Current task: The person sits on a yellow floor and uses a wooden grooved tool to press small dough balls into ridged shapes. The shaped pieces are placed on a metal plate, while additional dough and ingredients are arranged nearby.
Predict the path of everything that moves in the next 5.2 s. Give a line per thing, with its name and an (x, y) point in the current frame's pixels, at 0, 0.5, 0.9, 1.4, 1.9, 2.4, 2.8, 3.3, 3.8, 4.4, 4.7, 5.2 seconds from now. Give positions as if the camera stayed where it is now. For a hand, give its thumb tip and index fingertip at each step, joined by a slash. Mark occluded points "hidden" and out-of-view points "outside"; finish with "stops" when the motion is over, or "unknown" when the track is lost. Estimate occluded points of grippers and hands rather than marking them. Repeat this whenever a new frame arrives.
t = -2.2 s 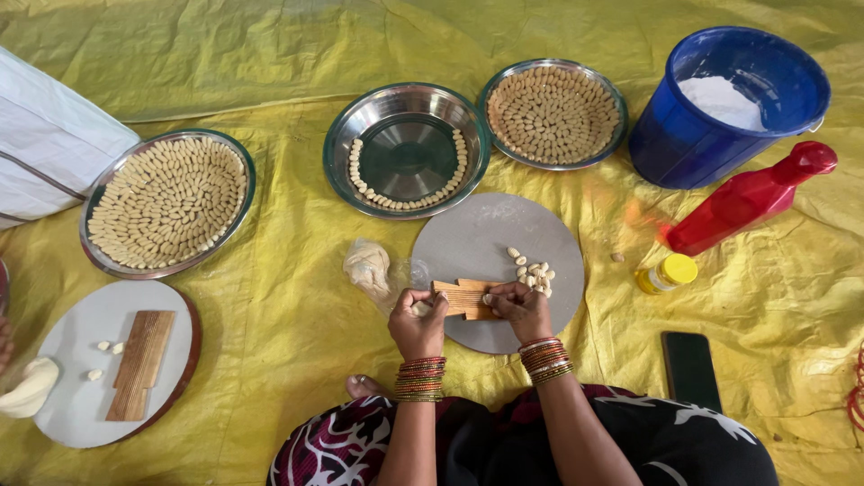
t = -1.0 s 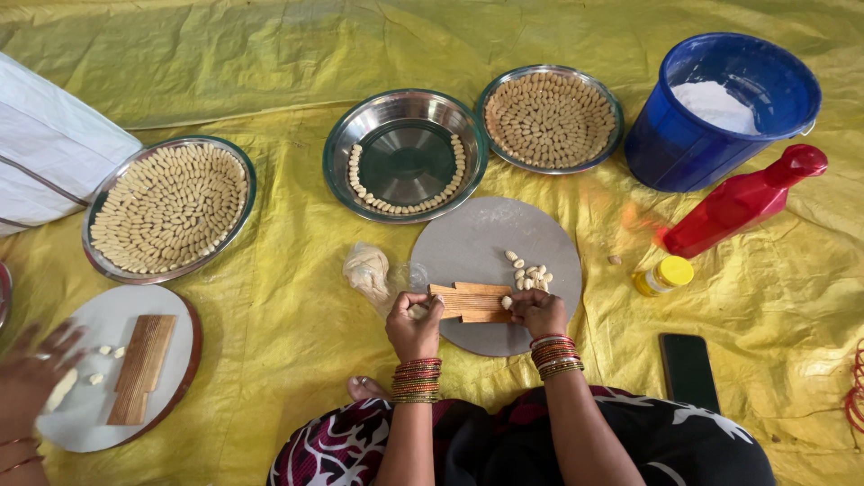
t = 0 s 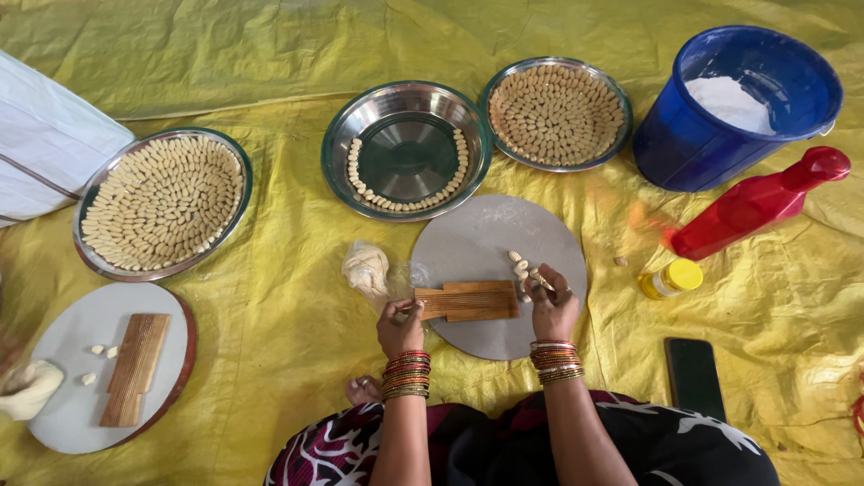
small lump of dough: (401, 316) (454, 322) (462, 324) (466, 321) (458, 326) (437, 319) (421, 314) (414, 320) (417, 321) (414, 316) (417, 313) (421, 309)
small dough piece: hidden hidden hidden (472, 310) (517, 284) (526, 282) (529, 283) (526, 283) (520, 282) (522, 284) (507, 290) (481, 301)
left hand: (420, 302)/(414, 303) (446, 288)/(449, 281) (460, 292)/(459, 281) (468, 295)/(462, 283) (455, 296)/(457, 283) (434, 296)/(440, 316) (438, 297)/(427, 290) (430, 311)/(406, 300) (436, 313)/(420, 305) (441, 296)/(429, 313) (443, 293)/(431, 309) (447, 291)/(433, 306)
right hand: (536, 284)/(540, 270) (469, 315)/(450, 300) (465, 323)/(459, 311) (470, 311)/(472, 305) (522, 285)/(523, 276) (531, 282)/(528, 276) (532, 282)/(529, 278) (526, 281)/(520, 280) (521, 282)/(515, 277) (522, 284)/(521, 279) (513, 289)/(509, 285) (484, 301)/(485, 294)

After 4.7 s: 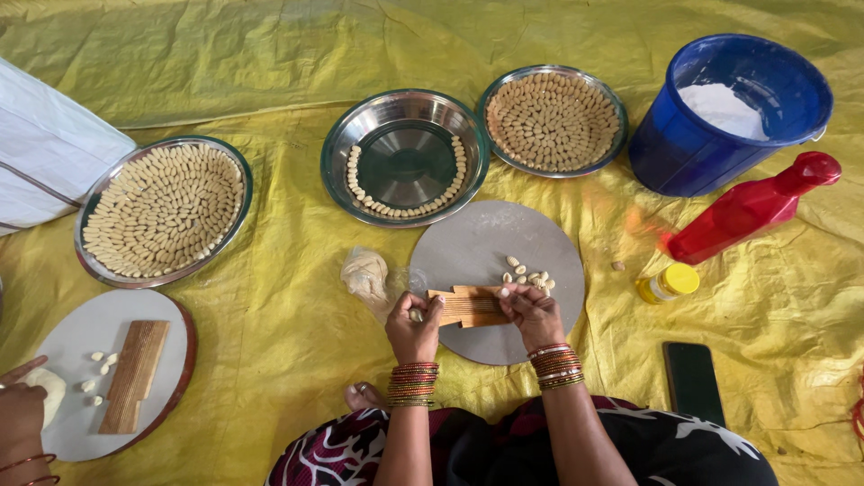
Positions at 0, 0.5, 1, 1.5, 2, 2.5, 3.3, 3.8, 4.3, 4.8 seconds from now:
small lump of dough: (414, 316) (418, 312) (416, 312) (412, 314) (412, 315) (401, 315) (394, 322) (407, 314) (459, 330) (458, 332)
small dough piece: (504, 293) (478, 304) (483, 304) (490, 304) (495, 306) (483, 306) (511, 290) stops
left hand: (440, 297)/(429, 312) (444, 294)/(430, 310) (440, 294)/(427, 310) (436, 296)/(424, 310) (435, 296)/(422, 311) (426, 294)/(418, 304) (413, 303)/(409, 319) (419, 296)/(419, 298) (449, 291)/(447, 278) (450, 296)/(439, 280)
right hand: (510, 293)/(506, 288) (481, 304)/(482, 298) (487, 303)/(490, 297) (498, 305)/(499, 301) (507, 309)/(501, 302) (484, 306)/(493, 303) (508, 296)/(509, 293) (477, 309)/(473, 293) (461, 327)/(457, 318) (458, 330)/(455, 312)

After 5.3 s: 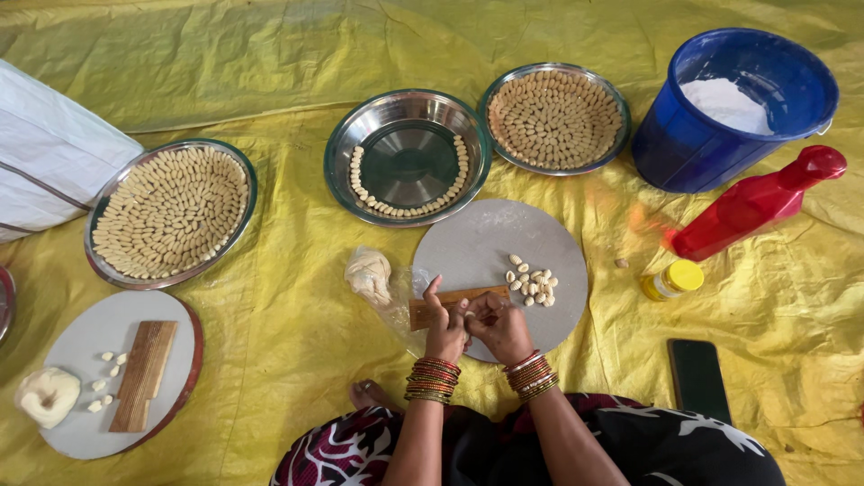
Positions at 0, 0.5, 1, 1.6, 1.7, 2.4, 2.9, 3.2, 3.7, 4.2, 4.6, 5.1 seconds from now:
small lump of dough: (467, 331) (468, 331) (465, 335) (426, 316) (427, 316) hidden hidden hidden (417, 317) stops
small dough piece: hidden (472, 309) (500, 292) (507, 290) (512, 289) (525, 286) (510, 288) (509, 292) (473, 307) (472, 306) (478, 307) (483, 307)
left hand: (463, 299)/(438, 276) (468, 304)/(451, 278) (458, 313)/(458, 292) (451, 295)/(440, 308) (449, 303)/(440, 311) (421, 318)/(403, 303) (425, 313)/(406, 310) (429, 307)/(412, 316) (440, 300)/(428, 310) stops
right hand: (465, 319)/(471, 313) (472, 310)/(477, 305) (510, 295)/(504, 287) (513, 291)/(512, 285) (515, 288)/(511, 287) (521, 283)/(510, 289) (517, 289)/(509, 280) (508, 292)/(507, 285) (476, 306)/(476, 302) (476, 305)/(477, 301) (482, 305)/(483, 303) (491, 306)/(490, 304)

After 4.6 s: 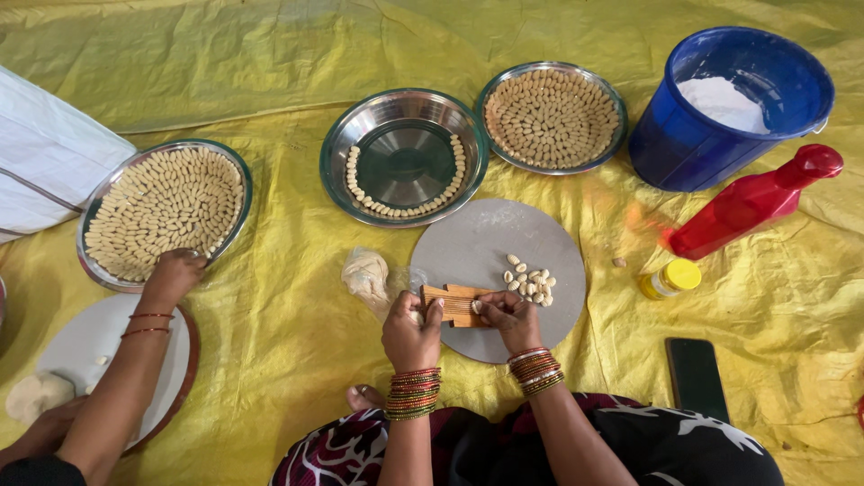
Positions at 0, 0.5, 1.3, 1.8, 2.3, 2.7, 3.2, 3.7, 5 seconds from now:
small dough piece: (477, 306) (482, 306) (487, 307) (487, 308) (492, 309) (512, 303) (514, 304) (514, 304) hidden
left hand: (441, 299)/(421, 308) (439, 299)/(421, 310) (437, 297)/(420, 306) (432, 297)/(417, 306) (428, 298)/(415, 306) (419, 302)/(406, 314) (410, 306)/(399, 301) (455, 299)/(441, 286) (461, 301)/(453, 288)
right hand: (480, 305)/(482, 302) (490, 305)/(489, 303) (498, 298)/(492, 297) (499, 299)/(494, 295) (494, 302)/(493, 302) (515, 297)/(514, 295) (530, 287)/(523, 286) (458, 333)/(454, 322) (473, 315)/(473, 307)

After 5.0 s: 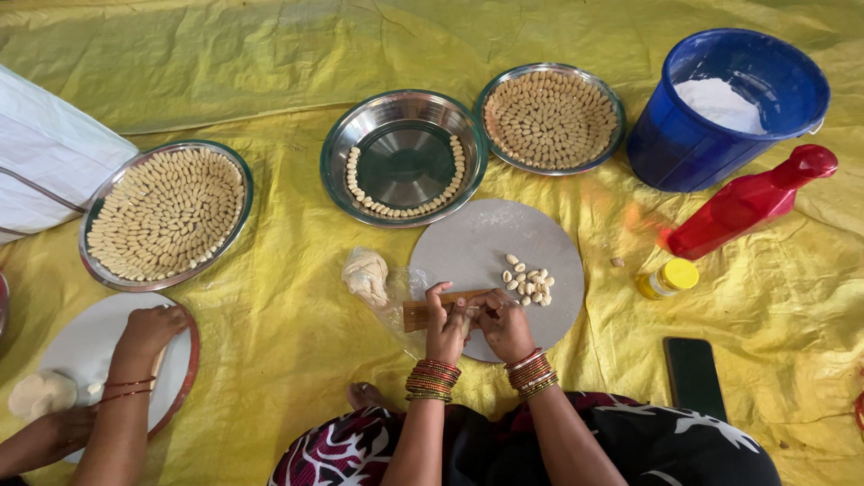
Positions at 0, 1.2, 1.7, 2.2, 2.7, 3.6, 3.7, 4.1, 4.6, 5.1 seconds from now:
small dough piece: (474, 311) (507, 289) (513, 287) (509, 292) (510, 289) (480, 307) (478, 307) (481, 308) (488, 307) (489, 304)
left hand: (460, 299)/(453, 286) (407, 308)/(395, 299) (417, 317)/(399, 308) (422, 301)/(412, 306) (423, 295)/(415, 310) (431, 313)/(415, 300) (430, 313)/(414, 300) (423, 315)/(408, 308) (418, 315)/(406, 307) (404, 309)/(395, 301)
right hand: (473, 313)/(472, 306) (509, 289)/(504, 286) (514, 284)/(506, 290) (509, 292)/(503, 282) (515, 290)/(510, 288) (481, 307)/(481, 303) (479, 308)/(481, 303) (483, 307)/(491, 298) (497, 306)/(499, 293) (514, 315)/(503, 296)

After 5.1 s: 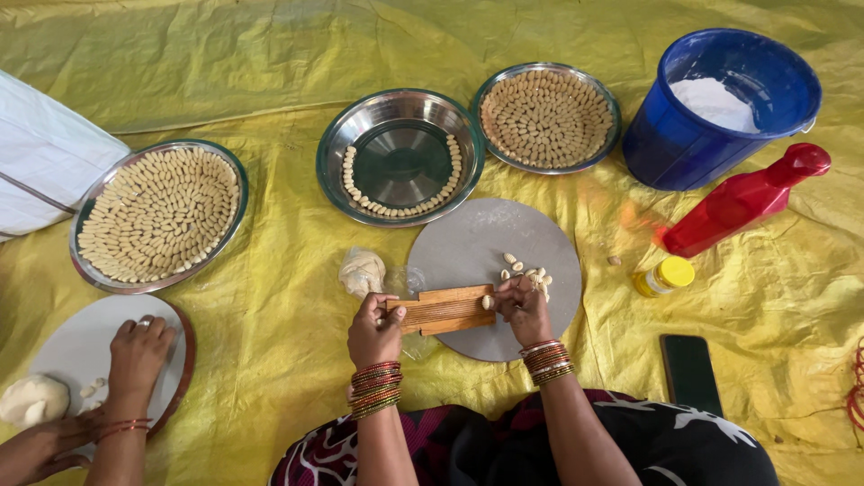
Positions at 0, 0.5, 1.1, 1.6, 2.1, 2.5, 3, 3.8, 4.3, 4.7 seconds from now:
small dough piece: (487, 302) (498, 296) (493, 292) (493, 299) (496, 295) (495, 291) (505, 281) (506, 272) (499, 258) (499, 258)
right hand: (512, 313)/(501, 294) (511, 294)/(505, 290) (500, 293)/(498, 282) (500, 299)/(499, 295) (507, 298)/(500, 289) (493, 299)/(496, 278) (513, 284)/(502, 285) (523, 289)/(516, 264) (517, 302)/(522, 297) (508, 305)/(518, 298)

